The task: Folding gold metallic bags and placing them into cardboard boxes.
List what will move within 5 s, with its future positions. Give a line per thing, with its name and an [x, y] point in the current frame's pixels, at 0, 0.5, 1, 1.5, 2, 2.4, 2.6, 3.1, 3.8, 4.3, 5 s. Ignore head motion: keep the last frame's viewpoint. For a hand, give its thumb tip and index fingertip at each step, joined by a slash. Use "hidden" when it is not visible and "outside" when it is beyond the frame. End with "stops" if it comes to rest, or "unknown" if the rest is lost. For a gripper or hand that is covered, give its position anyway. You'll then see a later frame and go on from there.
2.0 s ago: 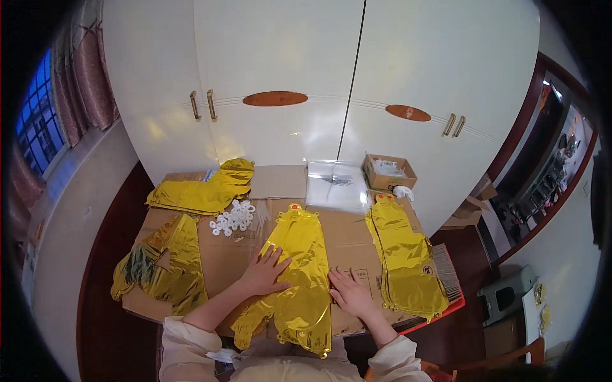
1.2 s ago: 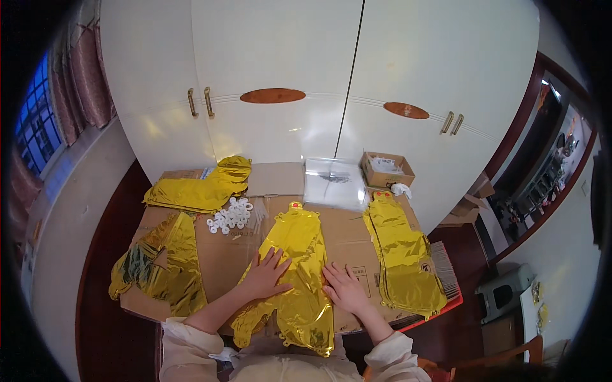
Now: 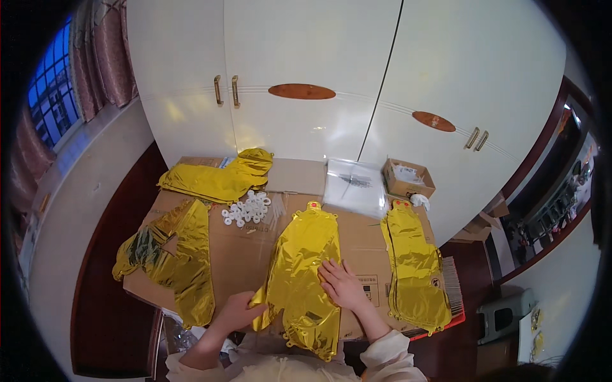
left hand: [266, 307]/[259, 302] [319, 307]/[312, 300] [292, 269]/[292, 247] [294, 267]/[293, 242] unknown
right hand: [323, 285]/[322, 268] [314, 289]/[318, 282] [321, 294]/[318, 287] [322, 294]/[320, 289] stops

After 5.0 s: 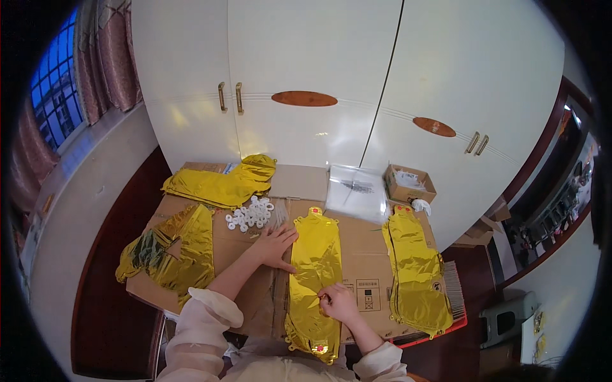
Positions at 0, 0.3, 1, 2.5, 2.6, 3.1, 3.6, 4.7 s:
left hand: [293, 273]/[295, 234] [291, 276]/[296, 233] [292, 278]/[296, 234] [302, 290]/[304, 255] [302, 294]/[304, 257] [295, 300]/[306, 260] [295, 281]/[299, 239] unknown
right hand: [324, 299]/[323, 295] [325, 297]/[323, 289] [297, 311]/[287, 296] [319, 294]/[317, 277] [319, 294]/[316, 277] [318, 296]/[315, 281] [317, 298]/[313, 284] [297, 314]/[286, 304]

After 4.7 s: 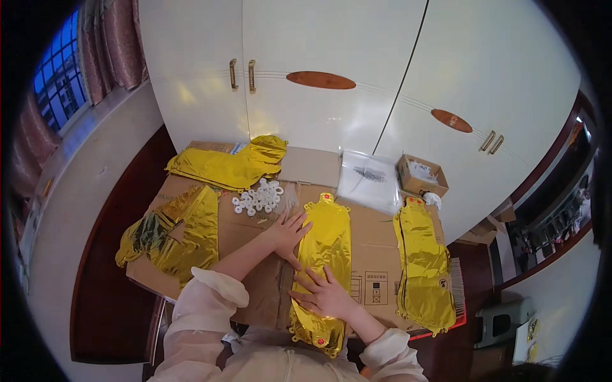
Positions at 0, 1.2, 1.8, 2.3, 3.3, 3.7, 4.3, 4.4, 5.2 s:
stack of printed FALL cards with grey backs: [311, 166] [311, 166] [311, 166] [314, 165] [312, 165] [313, 161] [291, 165] [270, 203] [252, 263]
right hand: [302, 305]/[291, 293] [317, 308]/[309, 296] [322, 309]/[312, 297] [336, 294]/[334, 280] [333, 297]/[333, 283] [333, 297]/[332, 282] [345, 281]/[351, 260] [337, 268]/[354, 239] [310, 247]/[314, 239]

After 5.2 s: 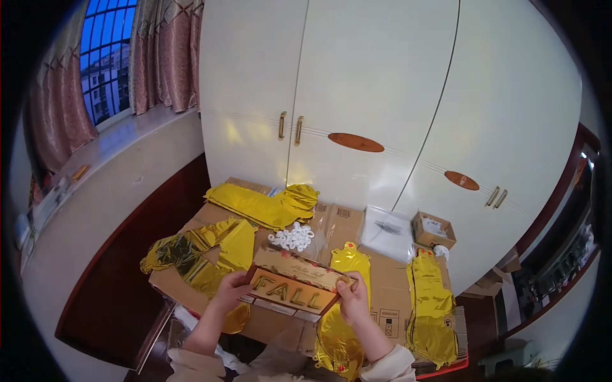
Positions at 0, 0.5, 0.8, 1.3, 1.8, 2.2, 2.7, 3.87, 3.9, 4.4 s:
stack of printed FALL cards with grey backs: [295, 286] [306, 311] [317, 315] [304, 313] [316, 313] [306, 312] [310, 313] [307, 308] [307, 308] [207, 291]
left hand: [252, 288]/[257, 275] [282, 313]/[289, 295] [295, 318]/[304, 299] [281, 317]/[285, 298] [289, 318]/[299, 296] [284, 314]/[289, 295] [286, 319]/[289, 301] [280, 316]/[280, 297] [280, 317]/[279, 298] [185, 303]/[188, 288]
right hand: [338, 281]/[341, 275] [364, 323]/[347, 313] [342, 329]/[338, 321] [341, 331]/[339, 325] [351, 313]/[353, 308] [365, 307]/[367, 301] [348, 316]/[348, 316] [345, 310]/[342, 310] [345, 311]/[342, 311] [284, 319]/[279, 317]

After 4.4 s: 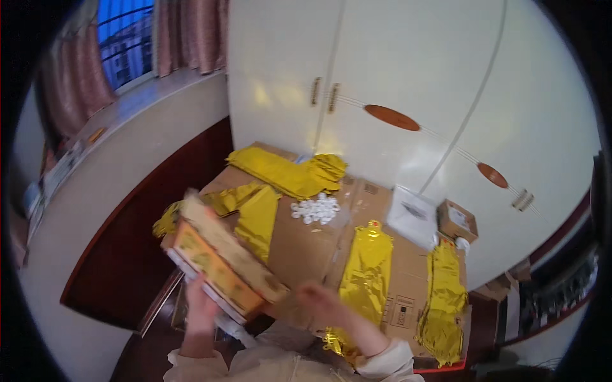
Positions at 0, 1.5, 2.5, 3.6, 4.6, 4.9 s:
stack of printed FALL cards with grey backs: [222, 260] [242, 294] [179, 278] [308, 268] [313, 276] [303, 258]
left hand: [198, 270]/[202, 254] [226, 298]/[219, 270] [163, 289]/[161, 267] [296, 287]/[297, 266] [307, 306]/[304, 269] [294, 287]/[291, 279]
right hand: [301, 296]/[295, 293] [283, 299]/[274, 283] [229, 304]/[222, 300] [295, 296]/[319, 254] [305, 303]/[307, 268] [335, 280]/[342, 262]

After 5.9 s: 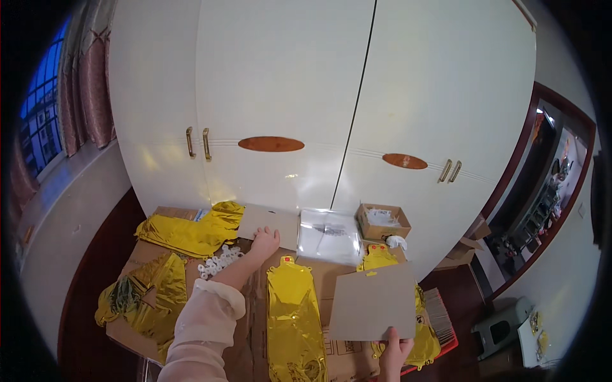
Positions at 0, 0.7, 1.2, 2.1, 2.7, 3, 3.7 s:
single printed card with grey back: [374, 305] [356, 307] [320, 303] [294, 317] stops
left hand: [271, 242]/[275, 231] [269, 238]/[270, 230] [276, 280]/[281, 277] [267, 309]/[259, 279] [288, 330]/[300, 319] stops
right hand: [394, 327]/[394, 325] [379, 328]/[376, 326] [351, 324]/[349, 317] [327, 330]/[329, 316] [314, 334]/[307, 323] stops

